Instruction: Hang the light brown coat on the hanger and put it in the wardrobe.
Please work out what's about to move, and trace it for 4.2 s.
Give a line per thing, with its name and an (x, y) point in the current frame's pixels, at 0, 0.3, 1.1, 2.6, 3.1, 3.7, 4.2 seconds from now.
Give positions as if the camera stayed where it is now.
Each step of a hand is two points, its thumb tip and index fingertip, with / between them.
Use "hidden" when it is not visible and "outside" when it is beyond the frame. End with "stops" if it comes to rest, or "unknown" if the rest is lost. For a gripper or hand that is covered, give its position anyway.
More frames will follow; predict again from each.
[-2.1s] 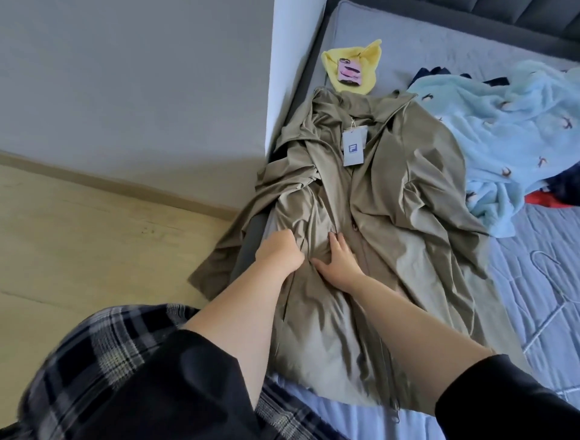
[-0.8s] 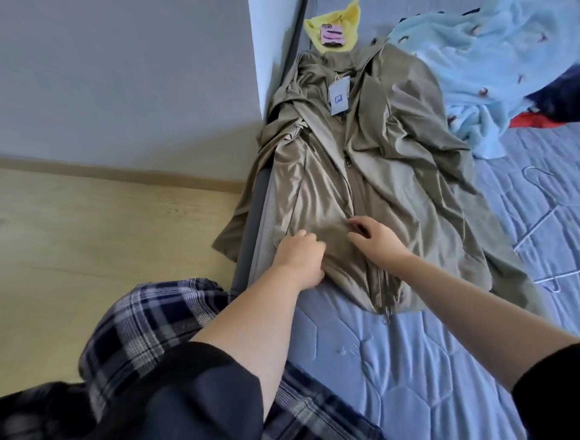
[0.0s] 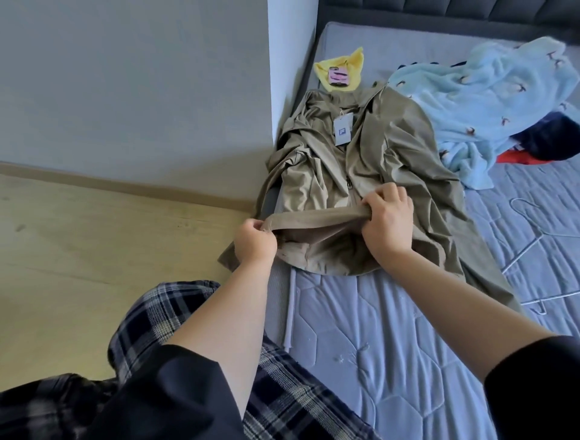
light brown coat: (361, 186) (357, 192) (350, 204) (355, 207) (354, 209) (345, 213) (348, 215)
white wire hanger: (546, 257) (546, 257) (546, 257) (546, 257) (566, 234) (415, 151) (366, 196)
left hand: (261, 230)/(264, 225) (257, 238)/(269, 224) (321, 290)/(325, 273) (418, 285)/(417, 258) (376, 268)/(371, 247) (305, 225)/(311, 224) (324, 239)/(330, 237)
right hand: (377, 219)/(370, 208) (336, 300)/(335, 258) (391, 259)/(425, 249) (497, 264)/(520, 268) (476, 233)/(475, 233) (370, 174)/(361, 185) (384, 236)/(383, 231)

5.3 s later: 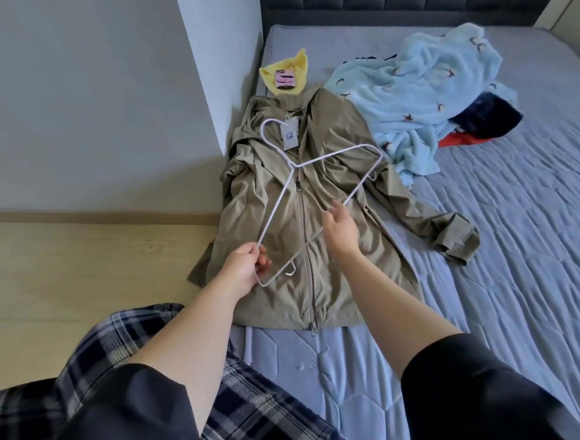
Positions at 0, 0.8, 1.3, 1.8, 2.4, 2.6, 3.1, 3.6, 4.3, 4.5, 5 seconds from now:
light brown coat: (308, 213) (308, 213) (308, 213) (308, 213) (305, 223) (304, 219) (302, 232) (289, 227) (283, 242) (279, 243) (276, 243)
white wire hanger: (308, 191) (343, 216) (319, 201) (321, 195) (326, 201) (327, 201) (322, 184) (315, 165) (267, 158) (260, 159) (252, 162)
left hand: (255, 251)/(264, 252) (261, 249)/(273, 236) (263, 245)/(271, 232) (256, 204)/(266, 202) (272, 159)/(267, 170) (257, 169)/(258, 180) (225, 215)/(228, 209) (211, 221)/(209, 185) (240, 256)/(272, 243) (248, 239)/(264, 236) (192, 184)/(201, 187)
right hand: (326, 216)/(334, 202) (353, 218)/(355, 216) (332, 180)/(334, 189) (342, 187)/(342, 184) (339, 187)/(338, 183) (340, 185)/(338, 182) (339, 170)/(333, 162) (332, 158)/(328, 153) (266, 156)/(264, 157) (248, 162)/(263, 166) (231, 154)/(263, 163)

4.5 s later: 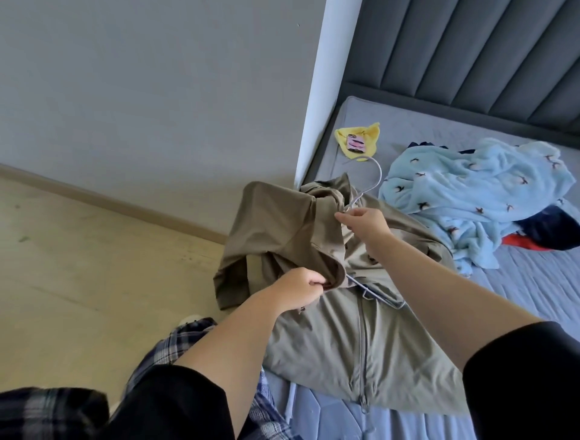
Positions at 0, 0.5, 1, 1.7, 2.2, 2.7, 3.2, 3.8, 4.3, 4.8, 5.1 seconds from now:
light brown coat: (344, 299) (349, 300) (349, 301) (338, 297) (347, 291) (341, 293) (332, 288) (213, 54) outside outside outside
white wire hanger: (352, 218) (350, 220) (305, 206) (293, 204) (294, 219) (259, 202) (283, 161) outside hidden hidden outside
left hand: (316, 287)/(331, 288) (288, 224)/(289, 227) (279, 225)/(277, 235) (266, 222)/(261, 233) (259, 237)/(261, 243) (255, 237)/(260, 236) (257, 192)/(253, 200) outside outside unknown
right hand: (334, 215)/(350, 224) (326, 206)/(357, 223) (329, 181)/(332, 202) (343, 214)/(340, 215) (389, 179)/(378, 190) (288, 237)/(300, 259) (320, 182)/(311, 181) outside unknown

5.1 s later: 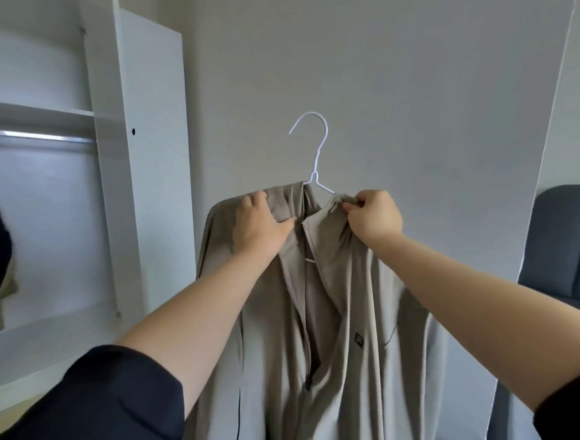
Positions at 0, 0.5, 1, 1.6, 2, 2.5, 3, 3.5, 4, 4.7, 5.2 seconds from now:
light brown coat: (317, 340) (322, 341) (341, 375) (317, 383) (322, 387) (338, 390) (333, 402) (349, 383) (350, 386) (363, 387) (427, 382)
white wire hanger: (314, 183) (325, 196) (327, 212) (320, 219) (333, 227) (360, 256) (326, 237) (347, 207) (350, 224) (359, 226) (402, 174)
left hand: (289, 217)/(266, 204) (295, 267)/(289, 267) (296, 232)/(279, 248) (283, 238)/(264, 248) (293, 238)/(278, 247) (318, 258)/(298, 262) (291, 252)/(284, 251) (295, 239)/(284, 230) (297, 248)/(292, 259) (304, 247)/(298, 261) (341, 203)/(338, 217)
right hand: (348, 204)/(357, 215) (357, 215)/(361, 214) (366, 225)/(367, 223) (362, 229)/(358, 237) (365, 231)/(354, 235) (344, 225)/(359, 232) (354, 241)/(364, 266) (401, 228)/(395, 231) (402, 242)/(400, 246) (432, 247)/(433, 244) (513, 209)/(502, 204)

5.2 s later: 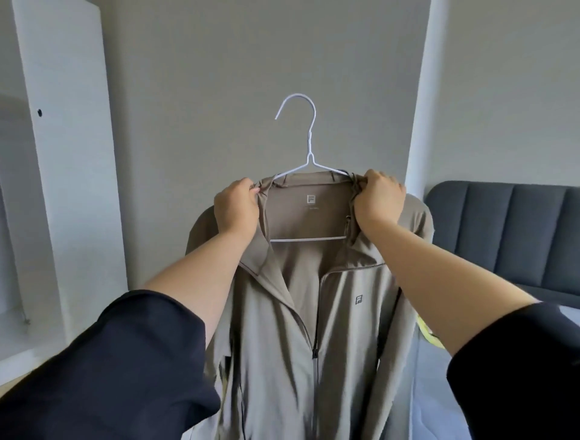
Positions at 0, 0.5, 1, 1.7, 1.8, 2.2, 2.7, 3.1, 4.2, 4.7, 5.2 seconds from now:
light brown coat: (313, 322) (486, 286) outside outside outside outside outside outside outside outside outside
white wire hanger: (311, 166) (475, 16) (498, 233) (467, 377) (453, 397) stops
left hand: (250, 187)/(248, 199) (383, 57)/(381, 78) (455, 265)/(438, 265) (447, 422)/(434, 386) outside/(446, 425) outside outside outside outside outside outside
right hand: (372, 192)/(365, 188) outside outside outside/(533, 411) outside outside outside outside outside outside outside

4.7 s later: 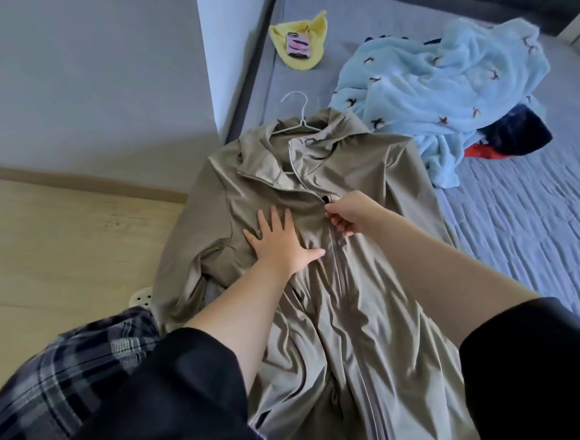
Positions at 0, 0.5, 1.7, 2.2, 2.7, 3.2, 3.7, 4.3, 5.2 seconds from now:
light brown coat: (326, 277) (326, 263) (318, 244) (317, 244) (320, 249) (308, 255) (277, 219) hidden hidden
white wire hanger: (303, 126) (303, 126) (303, 126) (303, 126) (303, 126) (301, 120) outside hidden hidden
left hand: (326, 247)/(285, 206) (331, 229)/(284, 205) (325, 245)/(282, 202) (325, 244)/(283, 202) (325, 243)/(284, 203) (304, 227)/(287, 202) (213, 13)/(207, 35) unknown
right hand: (328, 210)/(328, 218) (326, 200)/(328, 208) (297, 115)/(295, 119) (297, 106)/(292, 115) (335, 150)/(345, 141) (342, 156)/(343, 148) (287, 15)/(297, 42) unknown

